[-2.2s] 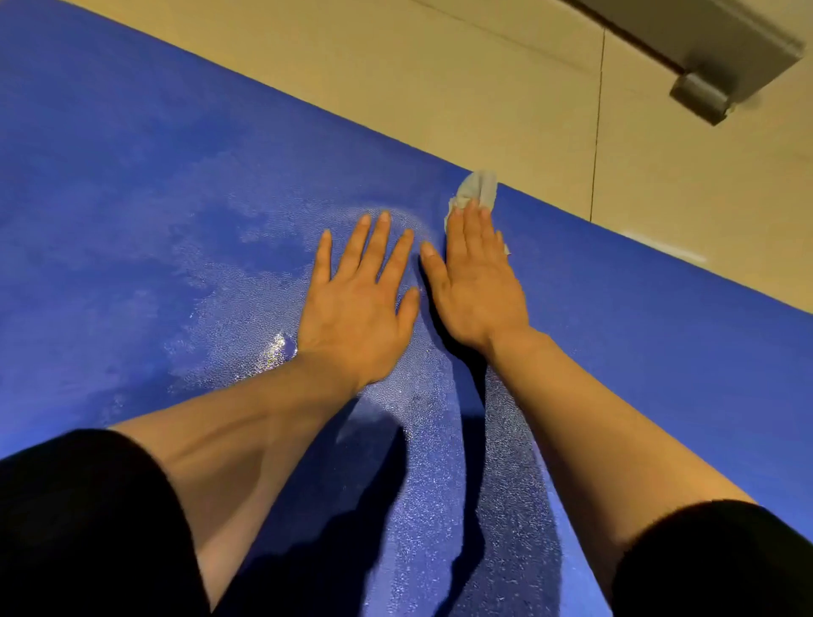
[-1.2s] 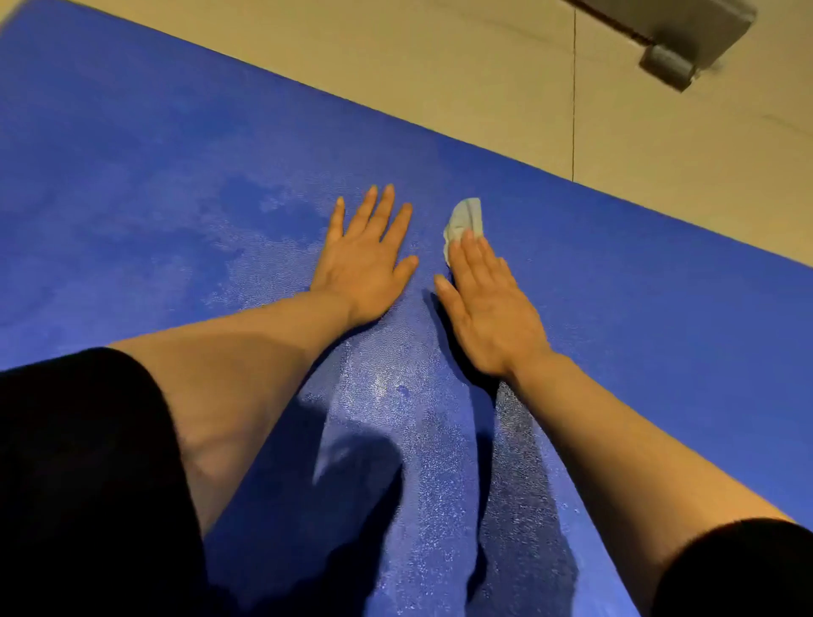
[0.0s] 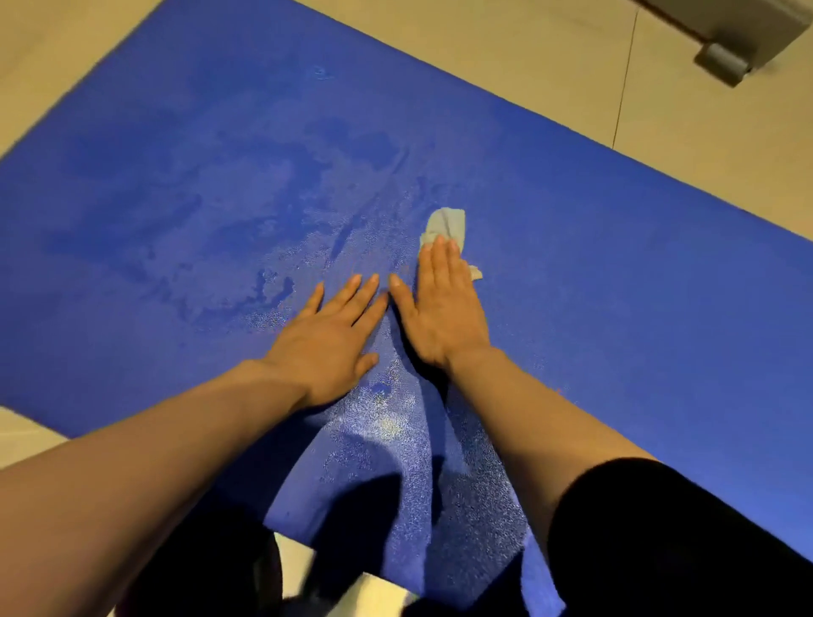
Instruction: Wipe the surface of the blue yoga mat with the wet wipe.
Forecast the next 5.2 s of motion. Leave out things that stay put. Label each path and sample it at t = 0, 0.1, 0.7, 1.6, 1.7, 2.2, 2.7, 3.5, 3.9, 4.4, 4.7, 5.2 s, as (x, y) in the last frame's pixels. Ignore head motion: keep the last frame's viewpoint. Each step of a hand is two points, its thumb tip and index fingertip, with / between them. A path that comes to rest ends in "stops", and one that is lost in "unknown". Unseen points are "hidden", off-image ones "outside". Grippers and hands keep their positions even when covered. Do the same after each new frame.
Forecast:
white wet wipe: (445, 235) (442, 245) (482, 302) (420, 387) (439, 384) (424, 428) (398, 459) (342, 488) (385, 554) (367, 523) (303, 473) (262, 449)
left hand: (381, 349)/(384, 282) (376, 360)/(382, 293) (359, 400)/(362, 331) (334, 494)/(336, 421) (333, 486)/(336, 413) (333, 497)/(334, 417) (312, 512)/(301, 427) (301, 522)/(292, 437) (295, 525)/(286, 446) (296, 536)/(285, 452) (261, 528)/(249, 441) (214, 507)/(234, 426)
right hand: (399, 280)/(434, 242) (412, 301)/(436, 254) (450, 354)/(478, 307) (395, 461)/(420, 383) (400, 442)/(438, 385) (373, 510)/(414, 433) (338, 549)/(387, 470) (347, 583)/(343, 519) (415, 546)/(372, 539) outside/(362, 529) (253, 581)/(290, 466) (244, 544)/(254, 452)

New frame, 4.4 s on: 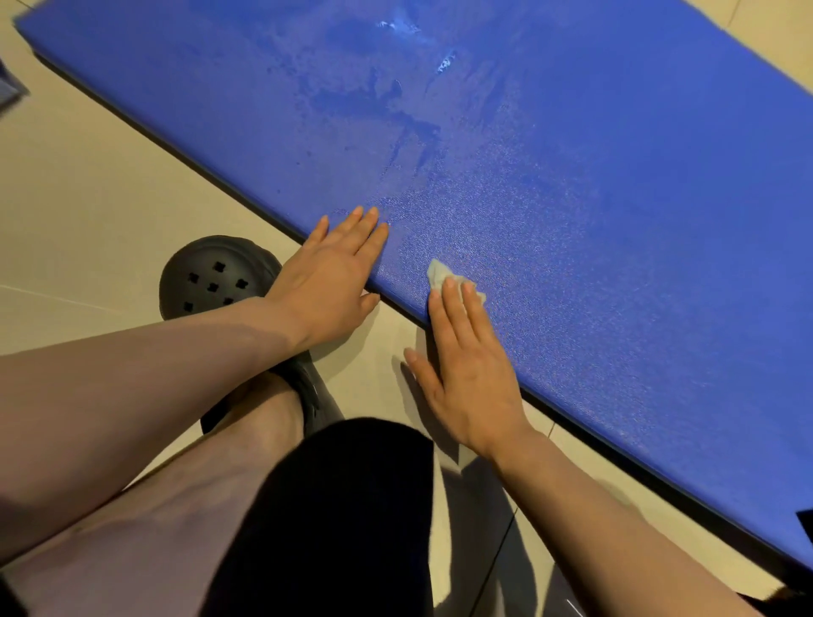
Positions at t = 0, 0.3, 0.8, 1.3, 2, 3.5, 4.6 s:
white wet wipe: (447, 277) (399, 225) (365, 203) (348, 185) (425, 195) (481, 78) (490, 226)
left hand: (381, 285)/(384, 210) (351, 276)/(356, 193) (317, 244)/(344, 178) (312, 221)/(323, 152) (351, 195)/(354, 137) (418, 164)/(426, 101) (549, 103)/(588, 70)
right hand: (407, 346)/(437, 290) (350, 293)/(382, 232) (342, 273)/(352, 215) (317, 264)/(336, 212) (392, 262)/(411, 220) (437, 115)/(466, 94) (487, 249)/(484, 225)

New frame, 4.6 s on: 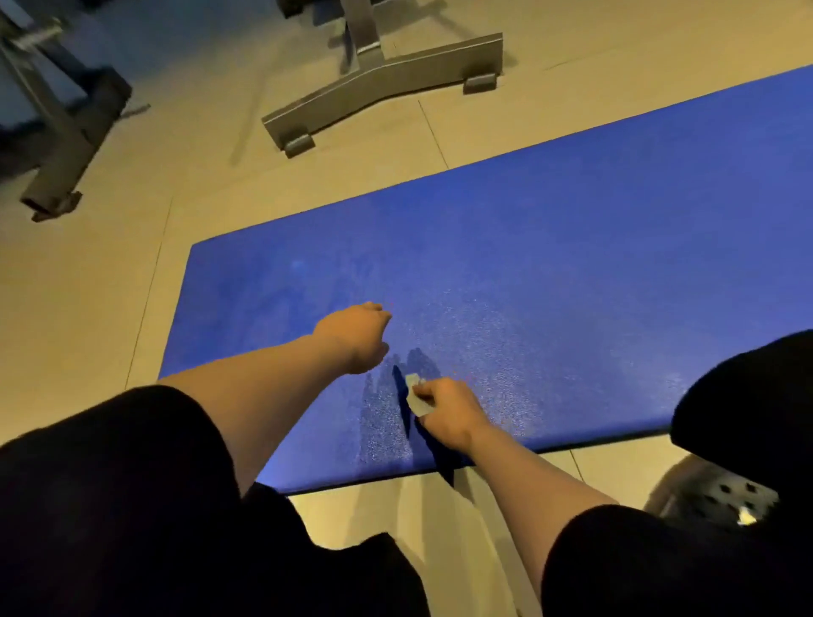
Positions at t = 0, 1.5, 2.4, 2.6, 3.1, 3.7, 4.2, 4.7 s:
white wet wipe: (418, 397) (374, 298) (368, 256) (356, 257) (369, 230) (344, 233) (364, 206) (355, 205)
left hand: (382, 342)/(388, 307) (335, 315)/(329, 293) (336, 308)/(327, 289) (337, 307)/(327, 287) (335, 307)/(326, 288) (339, 309)/(330, 289) (336, 307)/(328, 289) (338, 315)/(331, 293)
right hand: (425, 412)/(417, 397) (356, 329)/(365, 299) (357, 286)/(367, 262) (357, 283)/(359, 259) (359, 255)/(372, 231) (344, 255)/(345, 231) (357, 226)/(365, 204) (342, 224)/(355, 204)

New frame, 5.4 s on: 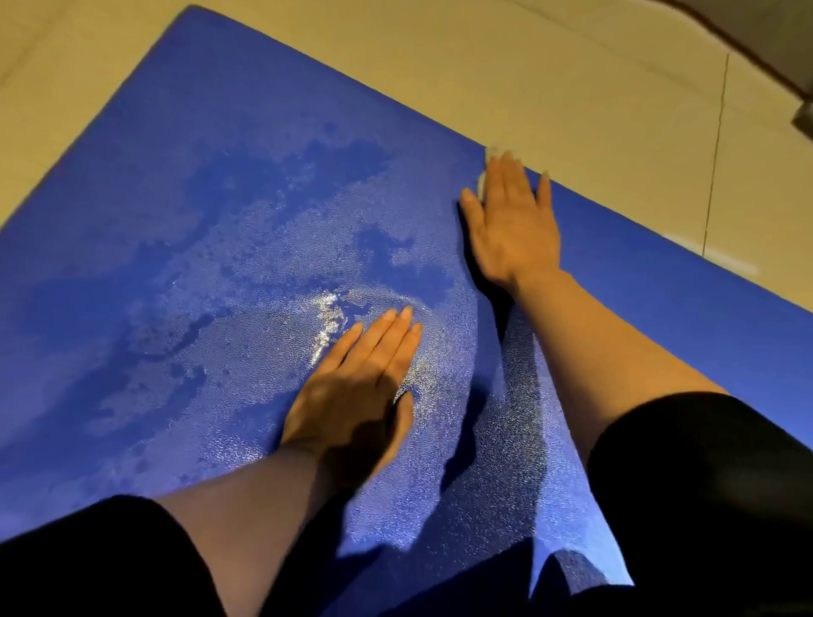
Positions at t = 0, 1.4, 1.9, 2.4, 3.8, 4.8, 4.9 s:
white wet wipe: (493, 174) (487, 231) (496, 273) (466, 293) (325, 427) (275, 590) (340, 595)
left hand: (400, 394)/(409, 326) (407, 387)/(411, 320) (411, 390)/(411, 326) (355, 391)/(355, 316) (289, 519)/(282, 431) (236, 615)/(237, 521) outside/(229, 553)
right hand: (468, 194)/(496, 152) (455, 282)/(484, 227) (462, 312)/(500, 270) (414, 324)/(461, 287) (292, 494)/(336, 421) outside/(289, 554) outside/(348, 554)

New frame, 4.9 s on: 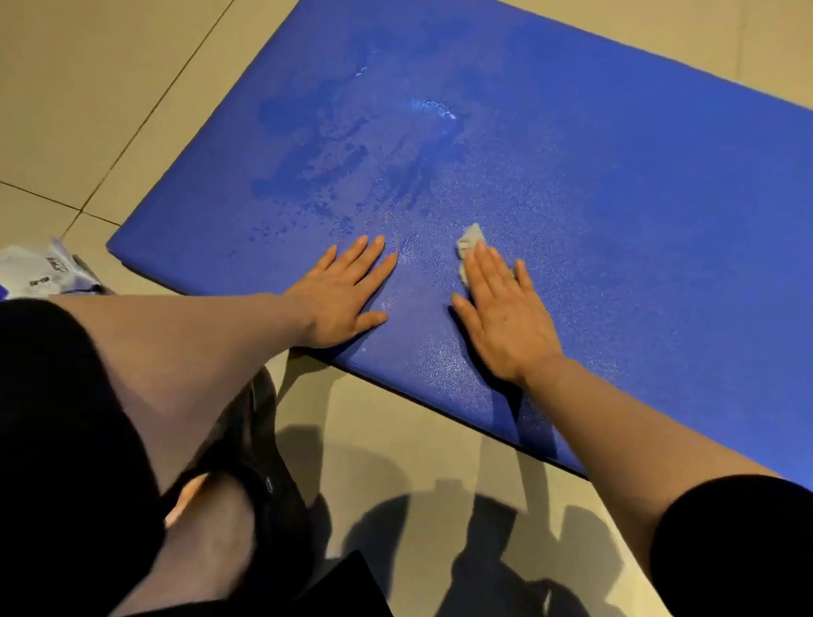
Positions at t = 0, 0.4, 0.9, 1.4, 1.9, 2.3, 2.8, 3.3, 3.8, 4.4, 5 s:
white wet wipe: (471, 247) (436, 277) (463, 318) (393, 286) (346, 306) (398, 356) (390, 354) (276, 293) (309, 254) (348, 233) (379, 211)
left hand: (385, 309)/(391, 248) (359, 344)/(380, 281) (342, 374)/(358, 305) (338, 381)/(355, 312) (311, 370)/(325, 310) (303, 362)/(322, 311) (265, 337)/(279, 288) (250, 330)/(266, 280) (284, 321)/(301, 271) (305, 292)/(314, 270) (340, 286)/(336, 228)
right hand: (455, 295)/(470, 247) (416, 329)/(440, 280) (431, 379)/(461, 329) (376, 356)/(398, 303) (341, 390)/(361, 319) (396, 452)/(414, 371) (400, 451)/(407, 373) (266, 371)/(288, 304) (298, 320)/(315, 264) (340, 299)/(357, 249) (364, 270)/(384, 232)

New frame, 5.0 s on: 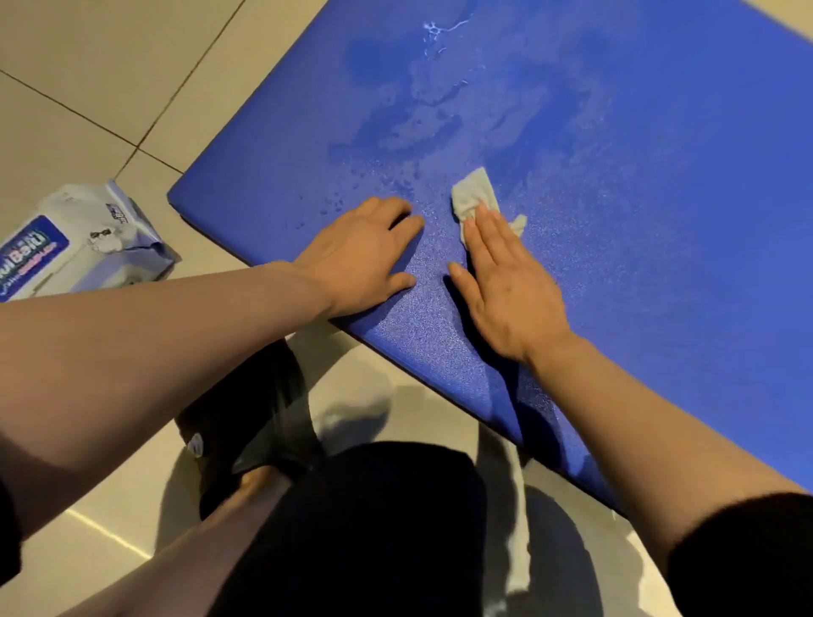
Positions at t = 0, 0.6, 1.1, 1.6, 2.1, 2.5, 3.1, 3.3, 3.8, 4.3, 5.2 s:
white wet wipe: (476, 198) (526, 207) (526, 176) (543, 157) (568, 115) (581, 67) (557, 68) (509, 103) (537, 82) (572, 42) (638, 12)
left hand: (418, 275)/(422, 209) (461, 256)/(471, 175) (458, 229)/(481, 149) (456, 231)/(486, 140) (455, 228)/(488, 137) (457, 232)/(489, 144) (457, 227)/(487, 140) (460, 228)/(488, 140) (476, 202)/(492, 123) (512, 156)/(528, 65) (510, 162)/(529, 61)
right hand: (450, 265)/(473, 220) (485, 268)/(513, 234) (478, 230)/(511, 203) (491, 203)/(532, 172) (513, 159)/(557, 134) (528, 109)/(567, 89) (506, 106)/(547, 71) (478, 165)/(493, 124) (510, 136)/(527, 90) (527, 90)/(561, 51) (571, 51)/(617, 23)

